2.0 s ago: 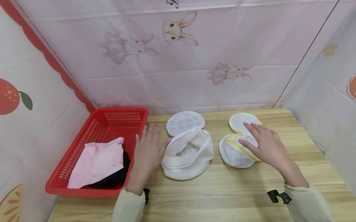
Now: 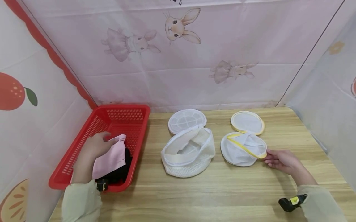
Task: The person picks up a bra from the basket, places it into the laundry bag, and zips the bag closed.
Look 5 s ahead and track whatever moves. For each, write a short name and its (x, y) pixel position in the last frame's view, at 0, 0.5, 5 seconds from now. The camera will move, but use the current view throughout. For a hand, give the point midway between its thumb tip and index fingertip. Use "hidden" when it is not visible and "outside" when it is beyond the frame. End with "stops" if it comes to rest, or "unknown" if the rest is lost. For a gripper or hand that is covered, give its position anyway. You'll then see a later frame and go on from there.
pink bra: (108, 158) (111, 154) (89, 142)
left hand: (114, 137) (121, 141) (76, 145)
right hand: (262, 151) (263, 149) (264, 136)

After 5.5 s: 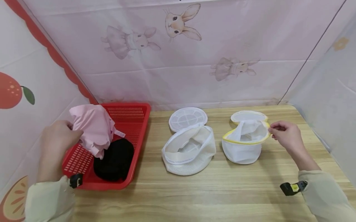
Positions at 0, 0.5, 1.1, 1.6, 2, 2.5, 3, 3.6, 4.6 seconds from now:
pink bra: (96, 128) (109, 116) (129, 110) (143, 105) (160, 101) (185, 98) (220, 104) (240, 106) (246, 118)
white mesh laundry bag with yellow zipper trim: (244, 142) (243, 143) (243, 143) (243, 143) (243, 143) (243, 143) (242, 143) (243, 147) (243, 151)
left hand: (78, 132) (91, 120) (113, 113) (127, 109) (142, 104) (169, 101) (201, 106) (219, 107) (224, 120)

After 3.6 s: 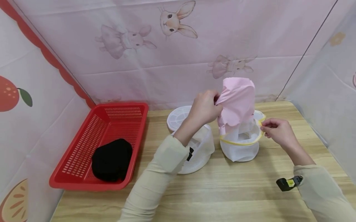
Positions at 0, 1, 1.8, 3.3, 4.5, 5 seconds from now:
pink bra: (237, 104) (243, 116) (242, 124) (239, 126) (244, 130) (247, 133)
white mesh laundry bag with yellow zipper trim: (241, 144) (241, 149) (241, 150) (246, 145) (247, 142) (249, 144)
left hand: (215, 105) (221, 118) (221, 123) (222, 124) (234, 123) (224, 133)
right hand: (259, 126) (259, 128) (258, 127) (255, 114) (260, 117) (268, 121)

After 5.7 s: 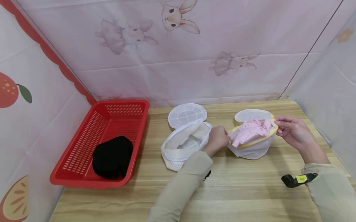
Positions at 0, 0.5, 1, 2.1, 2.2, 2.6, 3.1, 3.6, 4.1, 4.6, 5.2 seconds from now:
pink bra: (250, 132) (250, 128) (248, 130) (239, 128) (239, 127) (241, 132) (245, 137) stops
white mesh laundry bag with yellow zipper trim: (252, 143) (246, 141) (241, 140) (236, 141) (236, 141) (236, 140) (241, 139) stops
left hand: (223, 139) (222, 126) (223, 123) (230, 126) (230, 125) (228, 125) stops
right hand: (272, 121) (273, 122) (267, 123) (238, 137) (236, 138) (238, 138) (258, 116) (252, 102) (246, 113) (243, 120) (244, 120)

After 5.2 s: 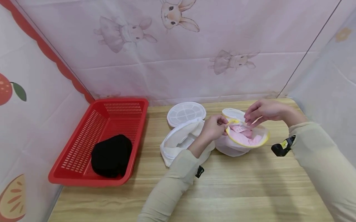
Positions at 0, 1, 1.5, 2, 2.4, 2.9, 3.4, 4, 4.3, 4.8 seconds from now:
pink bra: (244, 136) (244, 135) (243, 136) (239, 131) stops
left hand: (225, 125) (223, 125) (222, 125) (215, 119) stops
right hand: (244, 119) (259, 129) (260, 127) (264, 118) (264, 119) (266, 118) (262, 122) (260, 124) (261, 123) (265, 117)

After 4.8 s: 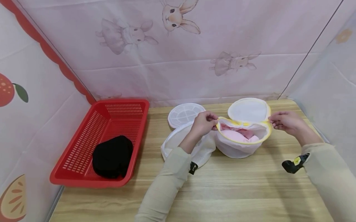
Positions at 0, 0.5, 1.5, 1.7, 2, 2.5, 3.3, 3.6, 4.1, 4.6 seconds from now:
left hand: (215, 121) (215, 121) (216, 121) (217, 120) (216, 120) (217, 121) (218, 122) (219, 121) (218, 128) (221, 117)
right hand: (265, 118) (272, 107) (272, 104) (273, 105) (271, 109) (263, 119) (258, 121) (258, 123) (258, 123) (257, 127)

